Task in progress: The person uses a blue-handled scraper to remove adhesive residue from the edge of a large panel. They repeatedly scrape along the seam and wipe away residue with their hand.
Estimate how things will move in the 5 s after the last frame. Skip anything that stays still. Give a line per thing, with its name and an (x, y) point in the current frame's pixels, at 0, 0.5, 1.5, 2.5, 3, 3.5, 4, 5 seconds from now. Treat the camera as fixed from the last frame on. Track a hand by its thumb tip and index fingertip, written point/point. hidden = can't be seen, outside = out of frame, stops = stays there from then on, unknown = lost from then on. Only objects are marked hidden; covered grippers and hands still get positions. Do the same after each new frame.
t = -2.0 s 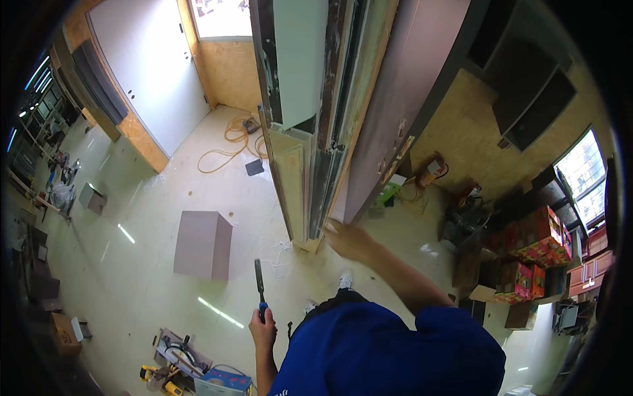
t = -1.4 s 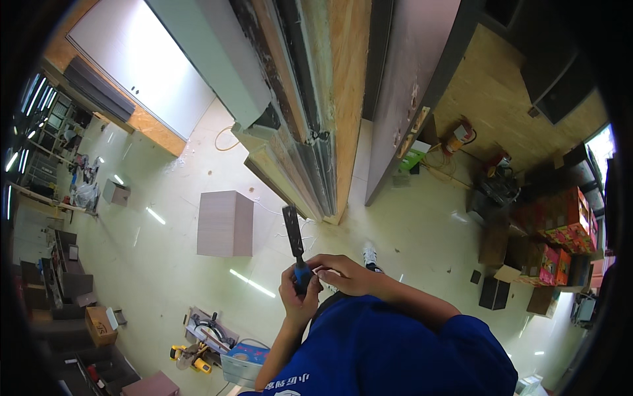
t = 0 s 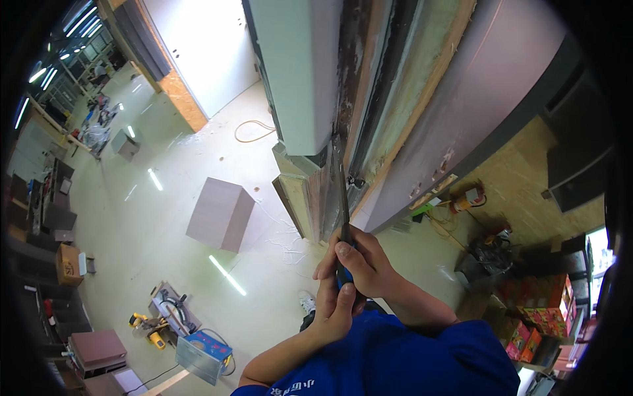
blue-handled chisel scraper: (345, 220) (361, 230) (355, 217) (346, 219) (348, 228) (348, 220) (349, 233) (310, 226)
left hand: (348, 283)/(345, 252) (349, 291)/(353, 262) (346, 285)/(352, 254) (338, 283)/(336, 249) (334, 283)/(336, 254) (336, 281)/(345, 251) (332, 287)/(330, 255) (290, 276)/(289, 241)
right hand: (339, 245)/(334, 255) (349, 245)/(337, 256) (342, 232)/(336, 247) (335, 230)/(325, 239) (335, 233)/(326, 243) (332, 230)/(327, 243) (335, 235)/(325, 244) (306, 215)/(297, 232)

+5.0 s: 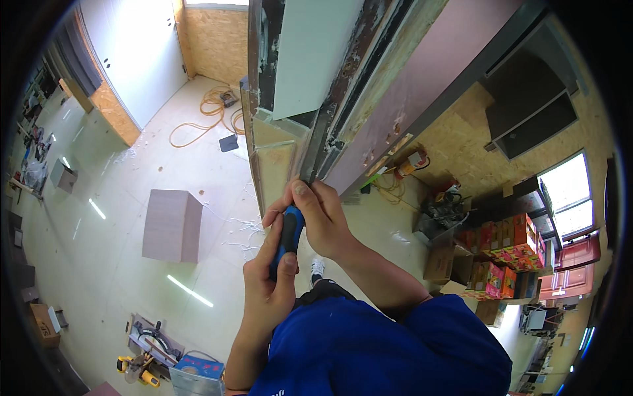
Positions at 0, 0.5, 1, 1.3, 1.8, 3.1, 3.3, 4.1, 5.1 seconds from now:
blue-handled chisel scraper: (303, 193) (307, 196) (307, 192) (303, 203) (301, 205) (234, 266) (231, 271) (233, 274) (236, 282)
thin white adhesive strip: hidden hidden hidden hidden hidden hidden hidden (311, 176) (287, 237)
left hand: (291, 253)/(279, 217) (302, 259)/(283, 222) (299, 257)/(283, 221) (299, 262)/(286, 229) (298, 259)/(286, 228) (243, 309)/(228, 287) (240, 310)/(226, 289) (241, 311)/(226, 291) (244, 318)/(231, 300)
right hand: (300, 180)/(290, 202) (306, 185)/(290, 205) (304, 182)/(289, 209) (301, 190)/(291, 213) (297, 194)/(291, 213) (312, 150)/(315, 149) (311, 163)/(314, 162) (316, 189)/(320, 185) (284, 247)/(283, 254)

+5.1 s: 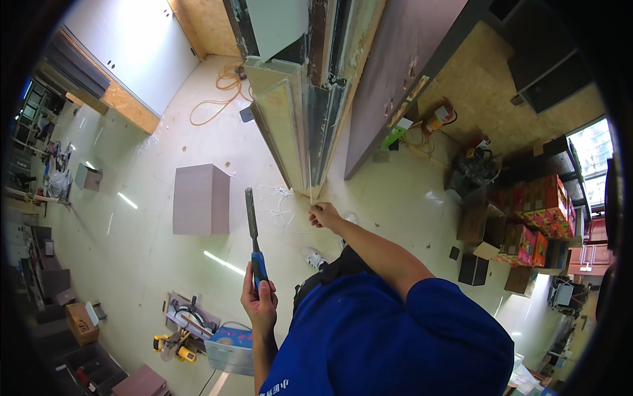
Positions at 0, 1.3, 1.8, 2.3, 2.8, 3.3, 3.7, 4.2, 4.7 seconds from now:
blue-handled chisel scraper: (255, 244) (271, 251) (267, 251) (263, 254) (267, 253) (268, 255) stops
thin white adhesive strip: (312, 196) (307, 170) (305, 174) (305, 172) (301, 171) (301, 172) (309, 172) (314, 194) (320, 210)
left hand: (264, 280)/(251, 262) (276, 287)/(264, 270) (273, 286)/(261, 270) (269, 287)/(257, 273) (272, 286)/(261, 270) (273, 287)/(262, 272) stops
right hand: (309, 206)/(309, 214) (304, 167)/(305, 169) (307, 172)/(304, 177) (306, 167)/(304, 172) (305, 167)/(303, 170) (306, 167)/(304, 173) (311, 173)/(307, 177) (322, 207)/(320, 213) (330, 226)/(328, 233)

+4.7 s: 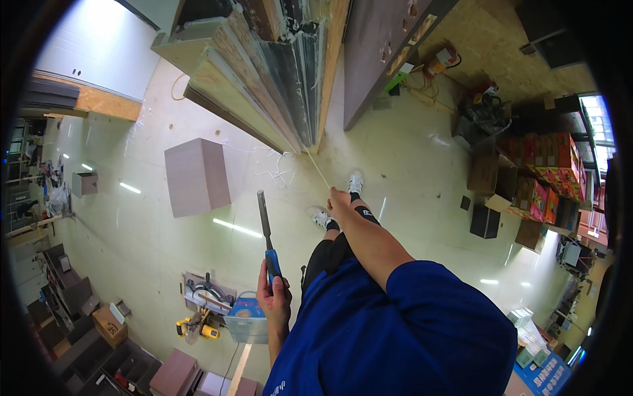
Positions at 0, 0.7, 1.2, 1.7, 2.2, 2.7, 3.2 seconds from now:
blue-handled chisel scraper: (268, 243) (275, 241) (306, 231) (330, 254) (314, 262) (270, 244) (252, 246)
thin white adhesive strip: (319, 171) (332, 185) (340, 179) (342, 188) (327, 192) (310, 196) (288, 201)
left hand: (277, 276)/(265, 261) (283, 273)/(272, 259) (316, 268)/(301, 251) (340, 288)/(325, 273) (313, 293)/(304, 279) (272, 274)/(264, 257) (258, 277)/(249, 260)
right hand: (332, 188)/(331, 195) (352, 210)/(353, 215) (364, 201)/(365, 206) (361, 205)/(365, 209) (361, 218)/(365, 218) (330, 218)/(331, 214) (282, 222)/(280, 222)

